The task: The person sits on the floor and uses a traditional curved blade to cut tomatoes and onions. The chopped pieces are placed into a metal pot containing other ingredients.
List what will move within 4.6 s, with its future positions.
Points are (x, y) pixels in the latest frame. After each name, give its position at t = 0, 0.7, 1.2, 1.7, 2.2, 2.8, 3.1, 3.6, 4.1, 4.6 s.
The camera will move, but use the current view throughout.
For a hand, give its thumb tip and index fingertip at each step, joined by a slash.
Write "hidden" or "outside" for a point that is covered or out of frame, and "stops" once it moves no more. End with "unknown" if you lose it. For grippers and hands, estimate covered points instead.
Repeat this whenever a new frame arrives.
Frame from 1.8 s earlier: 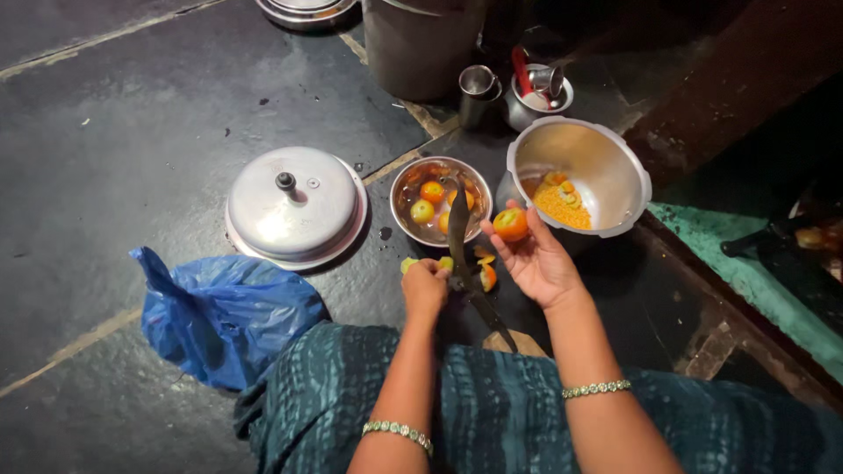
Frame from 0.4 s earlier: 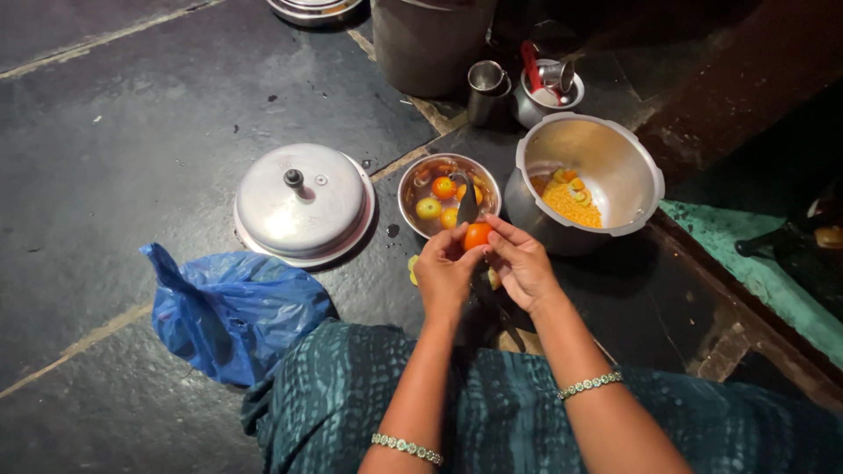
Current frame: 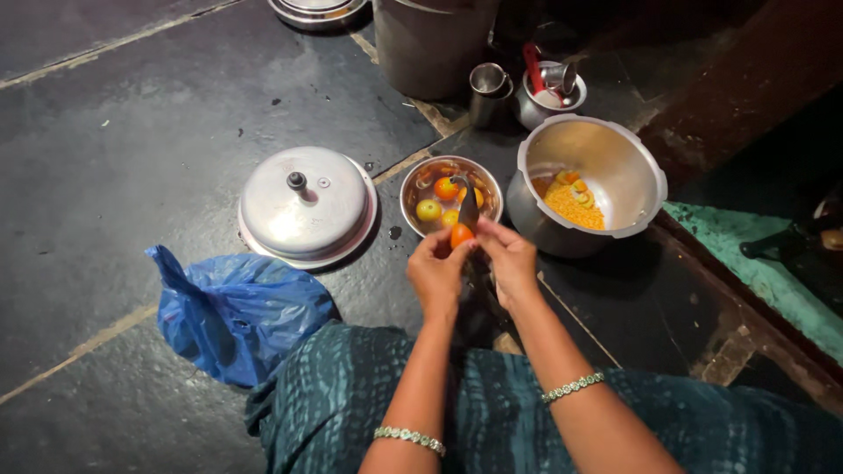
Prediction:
red-orange tomato: (462, 237) (514, 221) (515, 224) (488, 235) (475, 240) (461, 259) (464, 247) (480, 236) (458, 257) (527, 248)
left hand: (469, 242)/(451, 234) (437, 227)/(451, 209) (443, 235)/(452, 208) (479, 250)/(465, 224) (479, 252)/(465, 226) (464, 262)/(452, 250) (469, 257)/(454, 240) (478, 248)/(467, 234) (459, 261)/(449, 256) (444, 229)/(443, 220)
right hand: (481, 235)/(481, 220) (537, 214)/(510, 205) (537, 216)/(509, 210) (508, 229)/(497, 221) (493, 238)/(484, 229) (477, 254)/(473, 244) (491, 245)/(484, 232) (489, 239)/(483, 222) (478, 253)/(470, 242) (539, 226)/(529, 223)

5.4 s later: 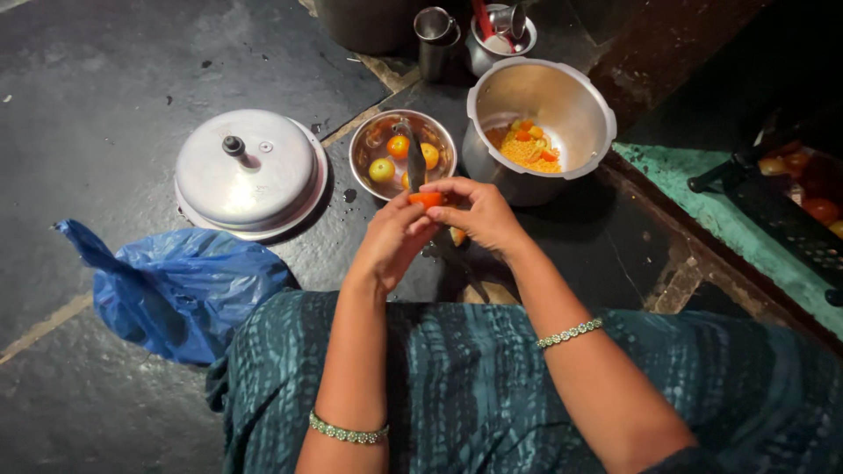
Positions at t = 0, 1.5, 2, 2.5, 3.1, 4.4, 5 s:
red-orange tomato: (425, 200) (426, 197) (414, 227) (432, 199) (409, 228) (461, 215) hidden
left hand: (421, 205)/(430, 192) (426, 207)/(413, 183) (411, 228)/(400, 216) (430, 209)/(419, 192) (409, 233)/(400, 226) (441, 195)/(436, 173) (378, 206)/(364, 188)
right hand: (430, 213)/(426, 190) (441, 196)/(431, 182) (434, 218)/(427, 210) (445, 198)/(433, 183) (436, 217)/(428, 211) (472, 184)/(456, 186) (426, 169)/(415, 145)

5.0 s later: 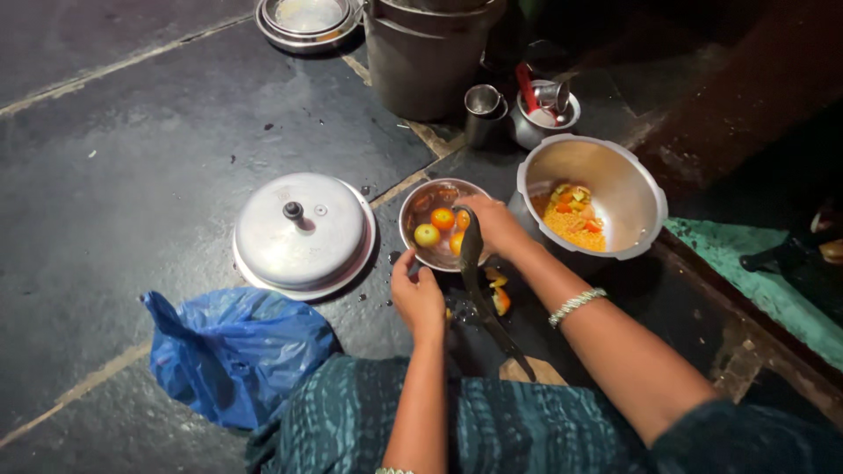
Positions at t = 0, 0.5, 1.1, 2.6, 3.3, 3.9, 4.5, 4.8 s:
orange tomato: (464, 219) (456, 214) (451, 220) (498, 266) (488, 256) (486, 274) (489, 260) (478, 283)
left hand: (424, 268)/(411, 249) (426, 263)/(416, 248) (425, 270)/(417, 253) (491, 275)/(479, 260) (491, 275)/(475, 255) (483, 287)/(471, 273) (489, 274)/(476, 266) (486, 291)/(475, 294)
right hand: (470, 232)/(460, 208) (457, 230)/(449, 216) (444, 232)/(433, 211) (510, 260)/(500, 237) (500, 260)/(501, 233) (488, 271)/(486, 250) (491, 253)/(484, 235) (482, 267)/(475, 252)

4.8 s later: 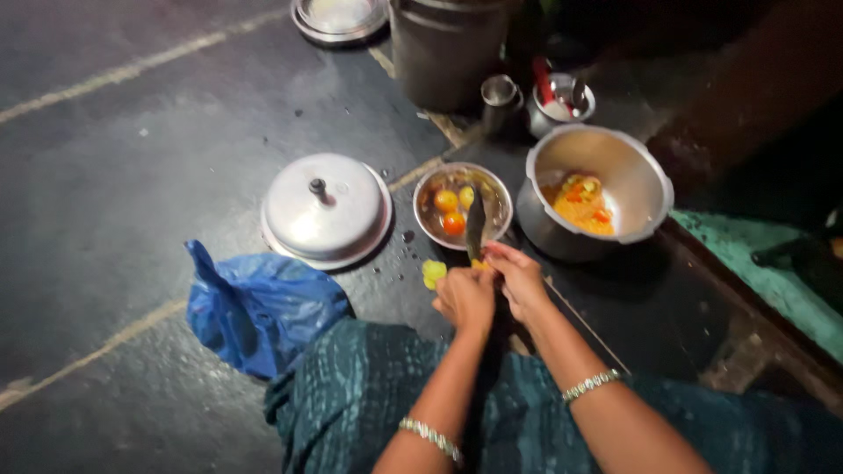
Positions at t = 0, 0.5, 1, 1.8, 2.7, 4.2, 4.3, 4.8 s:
orange tomato: (485, 258) (496, 211) (543, 219) (563, 232) (492, 252) (525, 253) (528, 252) (509, 254)
orange tomato half: hidden hidden hidden hidden hidden (417, 261) (411, 265) (411, 282)
left hand: (494, 271)/(484, 274) (498, 281)/(477, 257) (467, 220)/(458, 203) (455, 201)/(470, 214) (497, 266)/(481, 244) (424, 252)/(419, 258) (416, 262)/(399, 268) (447, 242)/(433, 229)
right hand: (493, 250)/(487, 236) (485, 211)/(482, 194) (579, 202)/(542, 195) (565, 227)/(571, 214) (505, 260)/(501, 238) (545, 242)/(516, 240) (549, 241)/(520, 236) (532, 245)/(519, 237)

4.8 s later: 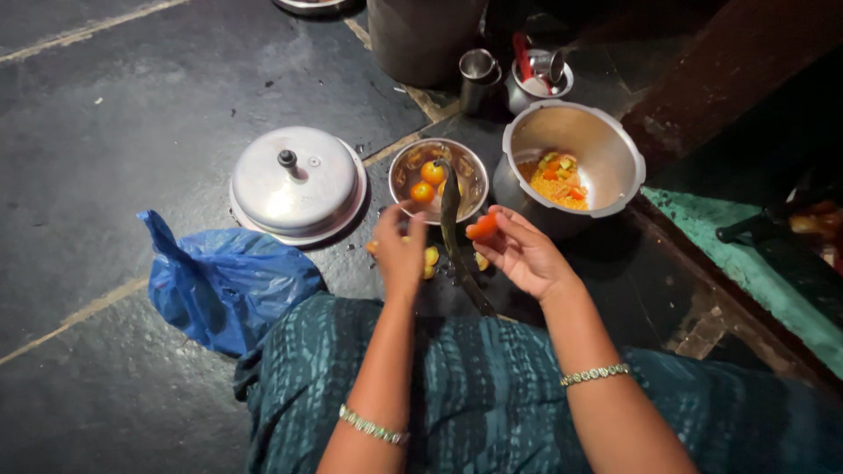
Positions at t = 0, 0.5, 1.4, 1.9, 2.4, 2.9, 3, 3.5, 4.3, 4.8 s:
orange tomato: (482, 228) (455, 223) (458, 232) (465, 220) (451, 253) (467, 219) (469, 218) (453, 242) (561, 165) hidden
left hand: (422, 216)/(408, 203) (458, 234)/(446, 208) (456, 243)/(441, 219) (465, 230)/(456, 216) (447, 252)/(439, 250) (465, 229)/(458, 215) (464, 226)/(458, 211) (449, 239)/(443, 235) (398, 254)/(378, 225) (390, 248)/(382, 241)
right hand: (504, 218)/(492, 211) (473, 222)/(467, 211) (480, 223)/(472, 211) (478, 219)/(470, 205) (463, 249)/(456, 238) (479, 223)/(468, 207) (478, 219)/(469, 204) (461, 239)/(452, 231) (619, 171)/(557, 154) (512, 224)/(503, 218)

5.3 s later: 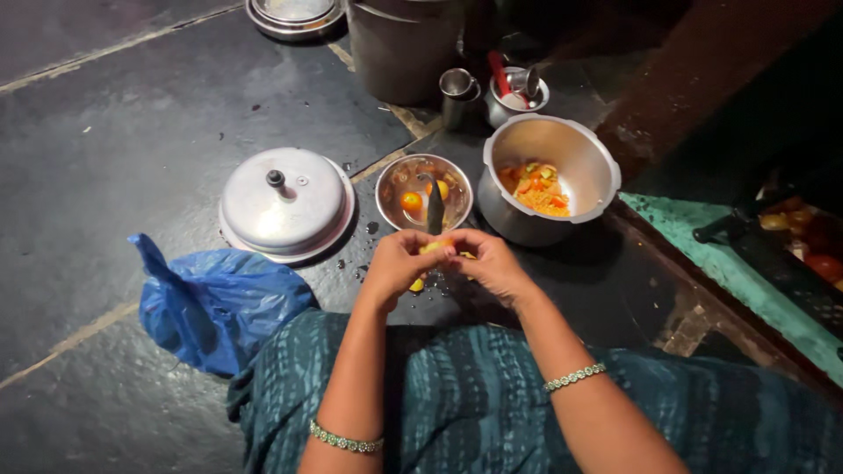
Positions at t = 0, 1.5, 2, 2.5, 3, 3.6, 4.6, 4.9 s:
orange tomato half: (432, 246) (438, 238) (441, 224) (440, 274) (451, 244) (438, 229) (437, 269) (427, 239)
left hand: (445, 252)/(439, 248) (442, 247)/(430, 229) (445, 235)/(432, 218) (436, 264)/(432, 268) (440, 254)/(433, 234) (436, 235)/(428, 223) (425, 262)/(420, 259) (420, 234)/(417, 228)
right hand: (444, 260)/(438, 239) (466, 231)/(450, 221) (456, 226)/(447, 214) (446, 259)/(439, 255) (468, 232)/(450, 229) (449, 228)/(440, 218) (452, 253)/(444, 254) (458, 236)/(451, 234)

